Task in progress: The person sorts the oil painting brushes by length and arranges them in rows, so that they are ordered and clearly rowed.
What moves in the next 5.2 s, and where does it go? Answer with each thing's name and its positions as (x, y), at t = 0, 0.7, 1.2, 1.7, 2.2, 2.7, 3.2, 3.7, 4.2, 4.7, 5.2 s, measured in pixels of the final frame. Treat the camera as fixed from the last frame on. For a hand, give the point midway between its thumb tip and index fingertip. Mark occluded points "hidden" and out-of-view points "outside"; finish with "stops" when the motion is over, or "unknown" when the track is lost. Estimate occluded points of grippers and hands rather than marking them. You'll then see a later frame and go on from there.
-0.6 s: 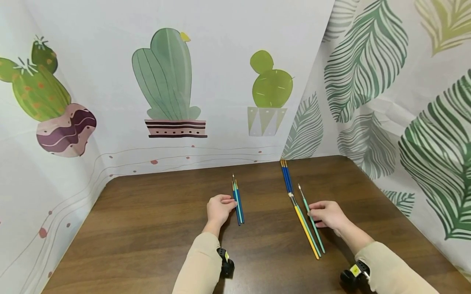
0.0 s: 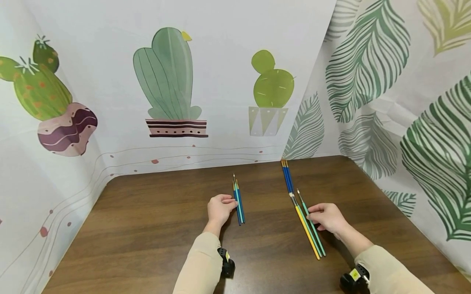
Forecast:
long mint-green paintbrush: (311, 223) (308, 223) (309, 223) (304, 217) stops
right hand: (309, 216) (307, 217) (307, 215) (305, 205) (294, 198) (280, 194) (266, 193) (254, 193) (245, 193) (242, 193) (240, 193)

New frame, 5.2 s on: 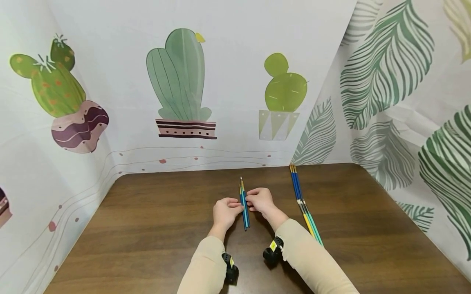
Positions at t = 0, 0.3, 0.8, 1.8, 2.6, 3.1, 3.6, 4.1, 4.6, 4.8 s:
short blue paintbrush: (247, 206) (247, 206) (249, 207) (265, 202) (279, 199) (288, 194) (297, 187) (302, 182) stops
right hand: (247, 197) (245, 198) (246, 197) (263, 193) (278, 190) (288, 184) (298, 179) (304, 175) stops

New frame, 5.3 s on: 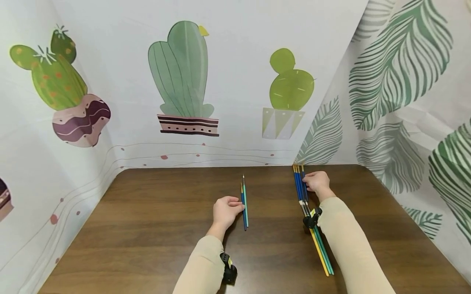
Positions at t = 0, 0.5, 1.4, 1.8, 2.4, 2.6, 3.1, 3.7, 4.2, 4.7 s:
right hand: (306, 179) (305, 179) (304, 174) (297, 175) (283, 179) (280, 180) (269, 186) (255, 189) (249, 189) (247, 191)

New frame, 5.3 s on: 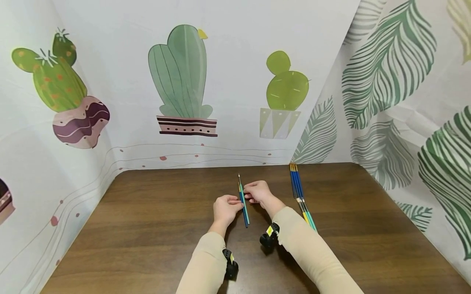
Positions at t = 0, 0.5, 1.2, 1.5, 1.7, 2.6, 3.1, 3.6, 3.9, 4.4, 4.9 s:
long mint-green paintbrush: (244, 199) (243, 199) (245, 199) (249, 199) (252, 199) (272, 201) (281, 203) (293, 206) (301, 208) (314, 215) (318, 223)
right hand: (244, 189) (243, 190) (242, 190) (246, 188) (249, 187) (269, 189) (280, 191) (291, 191) (299, 194) (310, 201) (315, 209)

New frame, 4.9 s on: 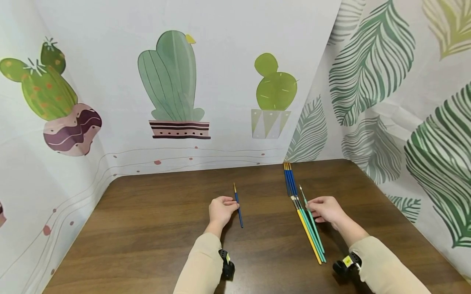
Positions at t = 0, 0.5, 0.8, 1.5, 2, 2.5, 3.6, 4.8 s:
long mint-green paintbrush: (312, 220) (314, 226) stops
short blue paintbrush: (238, 205) (239, 205) (239, 205) (239, 205) (239, 203) (243, 198) (269, 188) hidden
left hand: (237, 203) (237, 203) (237, 202) (238, 201) (237, 199) (243, 197) (270, 186) unknown
right hand: (309, 206) (310, 213) stops

